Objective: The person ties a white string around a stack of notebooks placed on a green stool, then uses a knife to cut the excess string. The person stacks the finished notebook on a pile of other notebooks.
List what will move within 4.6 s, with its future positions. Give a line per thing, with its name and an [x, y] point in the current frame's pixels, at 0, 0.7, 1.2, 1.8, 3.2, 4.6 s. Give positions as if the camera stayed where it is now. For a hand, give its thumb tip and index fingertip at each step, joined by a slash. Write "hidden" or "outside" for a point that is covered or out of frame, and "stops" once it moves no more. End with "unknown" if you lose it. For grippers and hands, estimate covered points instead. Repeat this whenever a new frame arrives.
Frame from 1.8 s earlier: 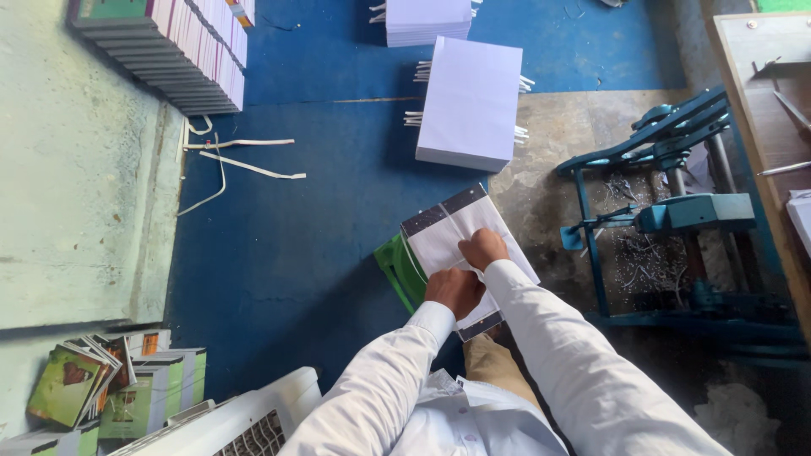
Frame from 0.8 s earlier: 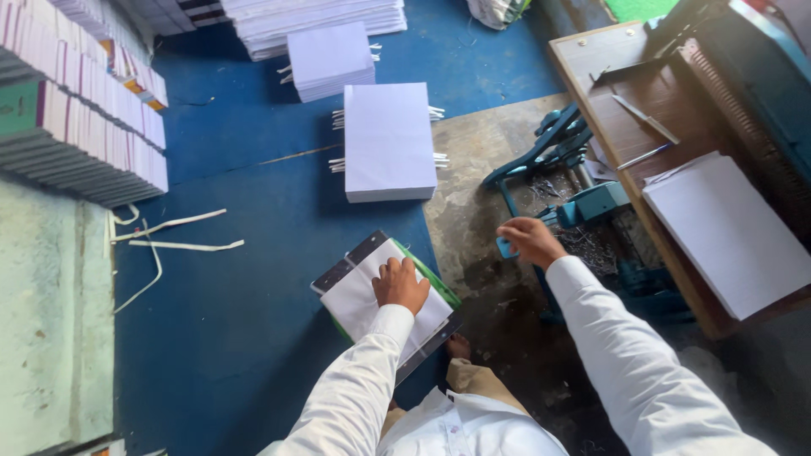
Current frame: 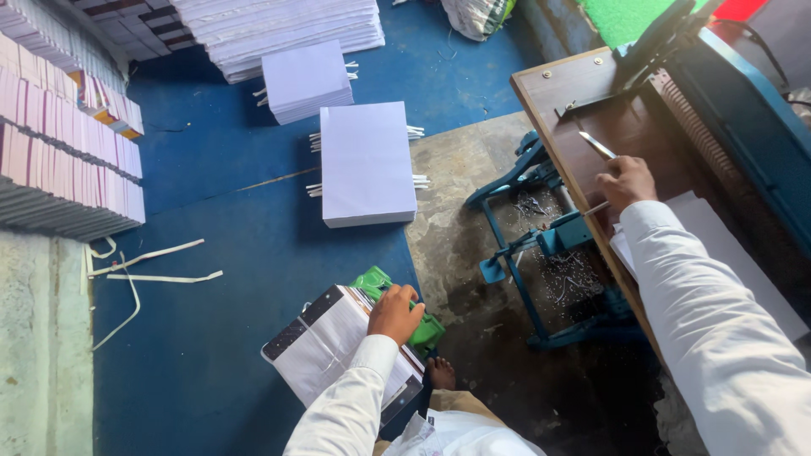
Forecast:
thin metal knife: [603, 149] [609, 153] [625, 129] [509, 201] [330, 376] [347, 363]
length of excess white string: [307, 320] [307, 320] [307, 320] [284, 327] [366, 318] [384, 318]
left hand: [422, 305]/[413, 299] [435, 302]/[427, 300] [409, 300]/[405, 300] [313, 330]/[312, 326] [318, 372]/[319, 367] [337, 361]/[340, 367]
right hand: [600, 177]/[609, 165] [628, 167]/[633, 159] [628, 146]/[631, 146] [514, 215]/[509, 217] [328, 384]/[331, 391] [347, 373]/[354, 389]

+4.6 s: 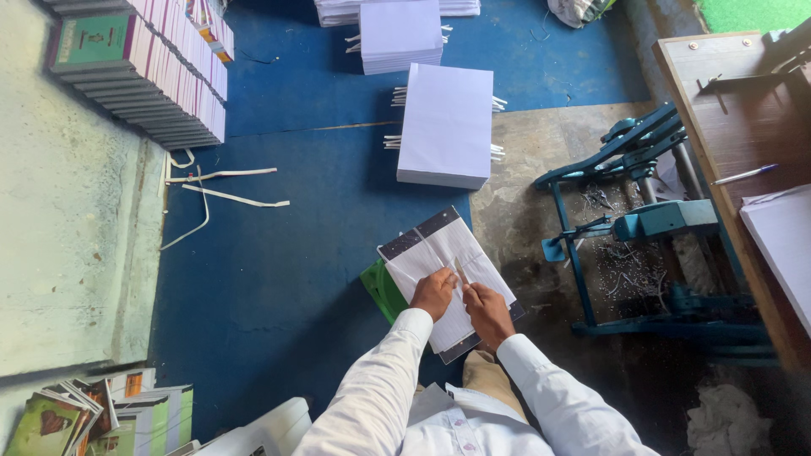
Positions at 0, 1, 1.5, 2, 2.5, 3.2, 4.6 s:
thin metal knife: [464, 279] [468, 284] [596, 258] [524, 281] [570, 256] [749, 164] [741, 153]
length of excess white string: [451, 271] [450, 276] [454, 285] [451, 274] [382, 236] [398, 227] [505, 137]
left hand: [453, 276]/[451, 283] [455, 283]/[454, 286] [452, 288]/[448, 291] [452, 277]/[447, 275] [415, 229]/[411, 234] [377, 209]/[384, 209] [528, 135]/[540, 147]
right hand: [466, 285]/[467, 304] [468, 288]/[467, 307] [596, 244]/[588, 262] [523, 269]/[515, 284] [580, 253]/[572, 247] [760, 149]/[761, 156] [570, 184]/[574, 154]

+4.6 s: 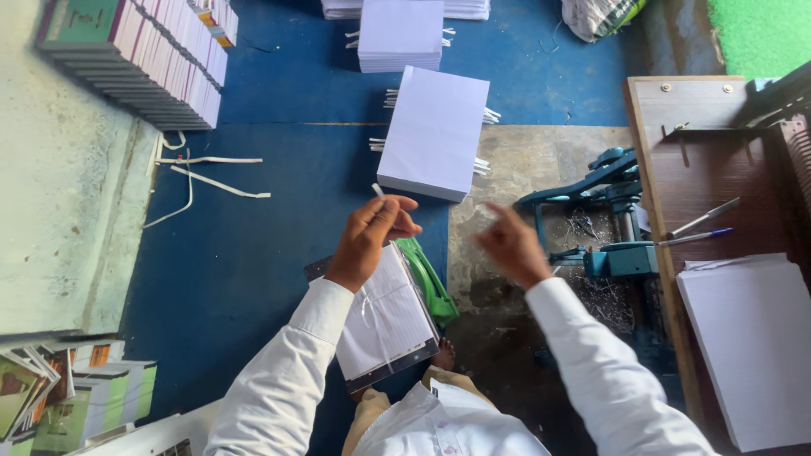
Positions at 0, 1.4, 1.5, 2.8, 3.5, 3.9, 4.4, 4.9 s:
tied bundle of notebooks: [375, 314] [373, 299] [375, 296] [369, 296] [356, 287] [360, 287] [354, 286] [349, 283]
length of excess white string: [379, 194] [411, 286] [412, 283] [379, 249] [372, 249] [374, 255] [373, 256] [364, 249]
left hand: [392, 199]/[415, 208] [356, 297]/[363, 284] [358, 295]/[363, 282] [360, 272]/[358, 279] [344, 263]/[349, 269] [349, 264]/[351, 270] [340, 270]/[341, 277] [353, 269]/[352, 273]
right hand: [476, 237]/[488, 204] [390, 304]/[391, 295] [389, 305]/[389, 296] [358, 291]/[353, 273] [341, 275]/[345, 267] [345, 278]/[348, 270] [341, 278]/[349, 269] [337, 270]/[352, 264]

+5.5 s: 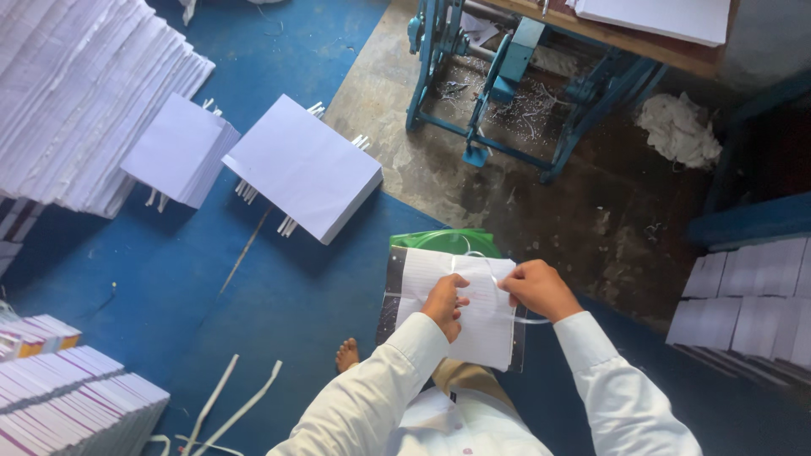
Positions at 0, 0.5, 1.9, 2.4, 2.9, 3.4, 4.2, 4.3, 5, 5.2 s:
tied bundle of notebooks: [452, 305] [350, 353] [302, 400] [292, 403] [271, 399] [257, 344] [116, 238] [94, 230] outside outside
length of excess white string: [488, 263] [447, 316] [466, 366] [445, 313] [445, 313] [445, 313] hidden hidden hidden hidden
left hand: [467, 282]/[463, 288] [368, 337]/[371, 334] [315, 386]/[314, 385] [303, 396]/[306, 393] [282, 386]/[287, 384] [211, 339]/[233, 337] [52, 219]/[69, 234] [13, 206]/[35, 224] outside outside
right hand: [501, 284]/[507, 290] [457, 393]/[467, 400] outside [466, 394]/[484, 388] [411, 360]/[416, 359] [345, 320]/[342, 321] [224, 217]/[211, 230] [204, 206]/[191, 225] [51, 183]/[64, 215] [4, 180]/[26, 208]

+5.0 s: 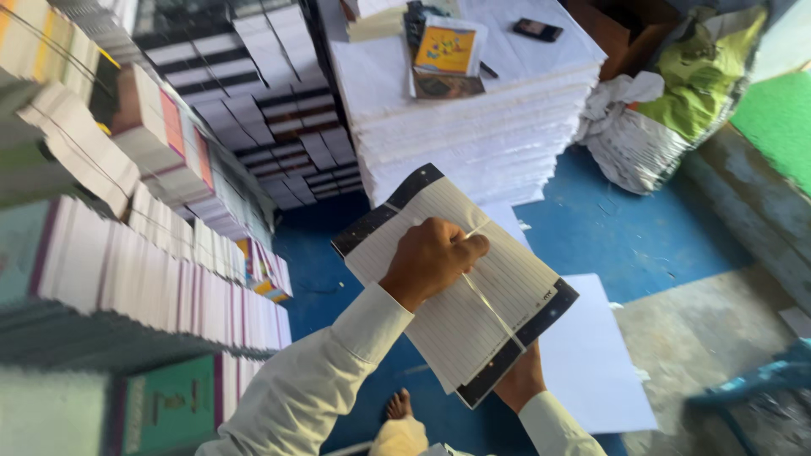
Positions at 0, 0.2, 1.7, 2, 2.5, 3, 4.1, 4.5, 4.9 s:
tied bundle of notebooks: [454, 279] [411, 223] outside outside outside outside outside outside outside
left hand: [485, 243]/[467, 268] [442, 187]/[425, 214] outside outside outside outside outside stops
right hand: [534, 320]/[487, 327] [502, 283]/[463, 290] [303, 50]/[265, 66] [262, 23]/[245, 42] outside outside outside outside outside

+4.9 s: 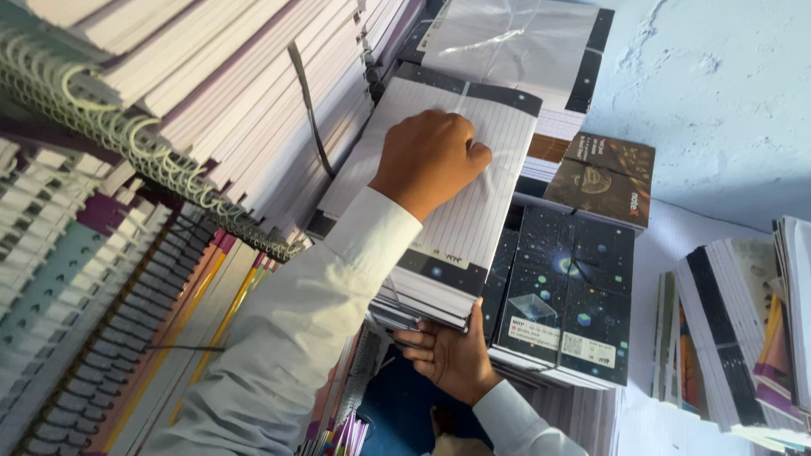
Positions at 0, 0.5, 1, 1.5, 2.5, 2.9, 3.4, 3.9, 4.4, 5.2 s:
tied bundle of notebooks: [431, 190] [434, 180] [434, 180] [440, 165] [428, 162] [445, 162] [444, 163] [431, 144] [430, 157] [442, 166]
left hand: [481, 142]/[455, 147] [402, 229]/[402, 209] [391, 286]/[395, 292] [397, 278]/[404, 291] [373, 269]/[392, 253] [375, 258]/[399, 238] [373, 269]/[395, 260] [363, 250]/[386, 264] [358, 258]/[377, 251] [390, 263]/[394, 273]
right hand: [481, 294]/[419, 327] [508, 295]/[492, 335] [504, 139]/[511, 157] [432, 140]/[465, 119] [427, 119]/[442, 130] [443, 113]/[459, 129] [443, 112]/[459, 126] [603, 61]/[583, 67] [527, 151]/[501, 154] [500, 162]/[493, 161]

